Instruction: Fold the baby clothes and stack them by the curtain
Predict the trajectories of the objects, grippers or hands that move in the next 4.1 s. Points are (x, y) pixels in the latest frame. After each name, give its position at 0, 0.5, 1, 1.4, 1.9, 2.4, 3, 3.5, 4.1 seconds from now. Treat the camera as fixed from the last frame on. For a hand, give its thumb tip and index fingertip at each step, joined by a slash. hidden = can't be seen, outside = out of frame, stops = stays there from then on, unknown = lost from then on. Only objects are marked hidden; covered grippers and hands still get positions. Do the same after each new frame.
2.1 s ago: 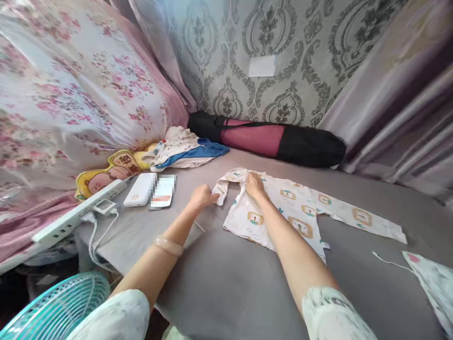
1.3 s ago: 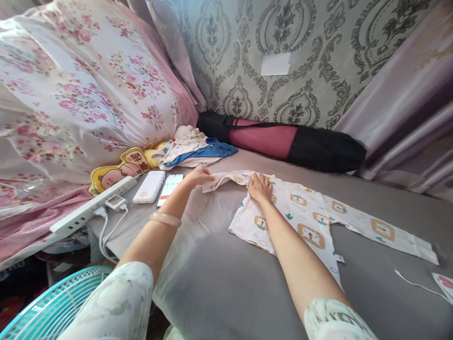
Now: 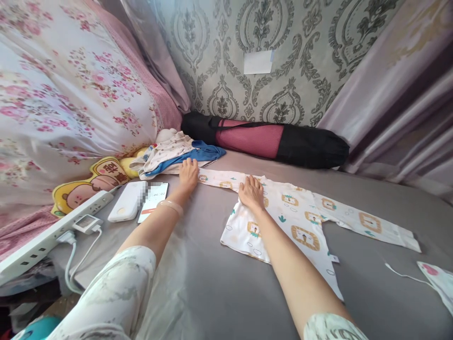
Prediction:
left hand: (198, 168)/(196, 164) (240, 183)/(240, 178) (210, 177)/(211, 170) (209, 178)/(212, 170) (258, 201)/(259, 193) (261, 202)/(258, 191) (270, 251)/(269, 228) (240, 242)/(245, 223) (268, 219)/(266, 217)

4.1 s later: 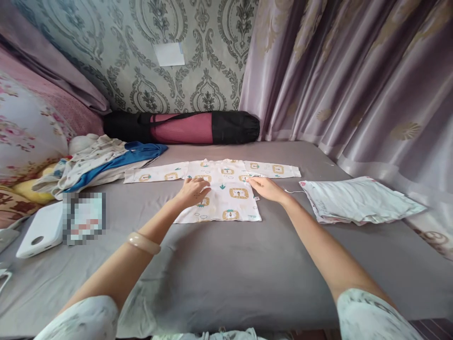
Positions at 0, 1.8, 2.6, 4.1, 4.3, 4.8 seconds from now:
left hand: (209, 189)/(210, 188) (252, 178)/(246, 163) (254, 179)/(247, 165) (209, 170)/(209, 160) (207, 171)/(213, 166) (202, 168)/(203, 160)

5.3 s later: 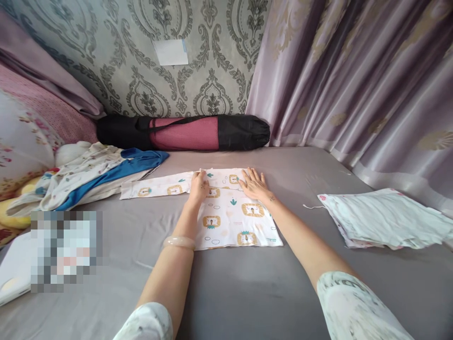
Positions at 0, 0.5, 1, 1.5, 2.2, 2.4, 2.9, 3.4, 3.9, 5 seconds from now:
left hand: (204, 183)/(208, 172) (205, 180)/(206, 172) (220, 185)/(219, 177) (218, 180)/(214, 172) (218, 182)/(212, 175) (217, 179)/(211, 171) (217, 182)/(211, 175) (189, 176)/(185, 171) (171, 179)/(170, 178) (134, 191)/(122, 196)
right hand: (240, 180)/(243, 171) (238, 179)/(242, 170) (225, 183)/(221, 175) (229, 178)/(228, 169) (232, 178)/(232, 170) (239, 176)/(242, 166) (244, 177)/(250, 170) (227, 177)/(232, 170) (226, 176)/(231, 169) (198, 179)/(200, 172)

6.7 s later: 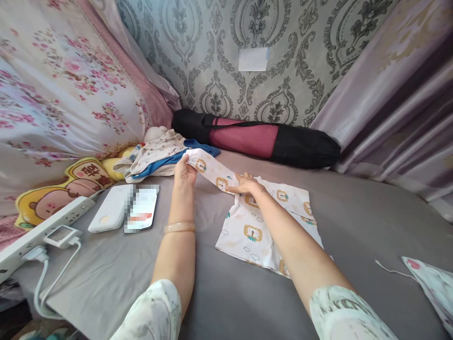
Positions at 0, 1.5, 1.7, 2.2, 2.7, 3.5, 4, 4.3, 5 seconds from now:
left hand: (190, 155)/(190, 150) (251, 171)/(254, 170) (240, 180)/(244, 175) (245, 189)/(249, 180) (248, 186)/(250, 181) (266, 190)/(263, 181) (260, 187)/(252, 178) stops
right hand: (225, 189)/(236, 174) (285, 190)/(285, 186) (287, 192)/(289, 186) (296, 195)/(299, 190) (304, 198)/(306, 192) (269, 195)/(267, 185) (283, 196)/(289, 188) (293, 197)/(299, 191) (292, 196)/(297, 190)

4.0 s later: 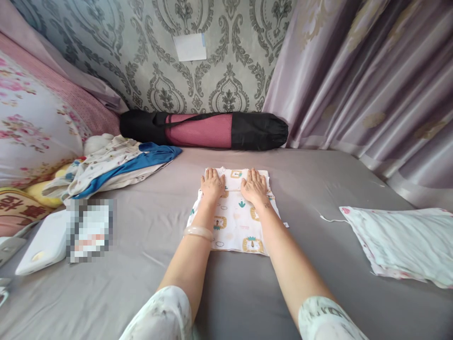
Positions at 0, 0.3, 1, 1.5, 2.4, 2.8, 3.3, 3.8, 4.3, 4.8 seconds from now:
left hand: (222, 176)/(215, 169) (222, 176)/(215, 169) (221, 176)/(216, 170) (225, 171)/(220, 165) (225, 178)/(222, 172) (211, 185)/(203, 180) (206, 189)/(204, 184) (201, 187)/(200, 183) (199, 180)/(202, 177) (215, 169)/(216, 168)
right hand: (245, 179)/(250, 170) (254, 179)/(260, 172) (253, 177)/(258, 171) (249, 173)/(252, 166) (244, 178)/(247, 170) (227, 179)/(232, 171) (210, 167)/(209, 168) (207, 165)/(207, 167) (218, 164)/(214, 160) (210, 188)/(211, 169)

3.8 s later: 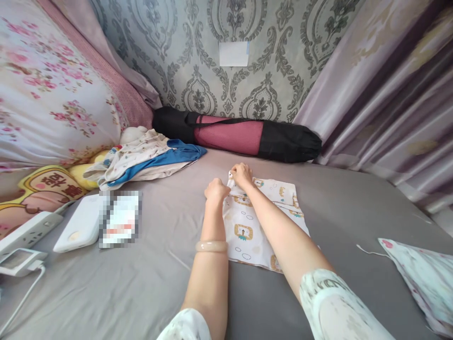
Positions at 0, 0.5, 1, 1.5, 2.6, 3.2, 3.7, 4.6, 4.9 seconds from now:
left hand: (225, 192)/(224, 188) (225, 185)/(227, 181) (242, 176)/(241, 175) (248, 180)/(249, 173) (246, 182)/(236, 175) (251, 193)/(248, 180) (251, 203)/(251, 190) (255, 230)/(256, 212) (255, 250)/(255, 225)
right hand: (233, 171)/(231, 172) (245, 171)/(239, 166) (233, 194)/(236, 175) (256, 184)/(257, 175) (274, 186)/(283, 182) (273, 197)/(270, 186) (270, 209)/(264, 196) (265, 231)/(258, 214) (264, 255)/(255, 230)

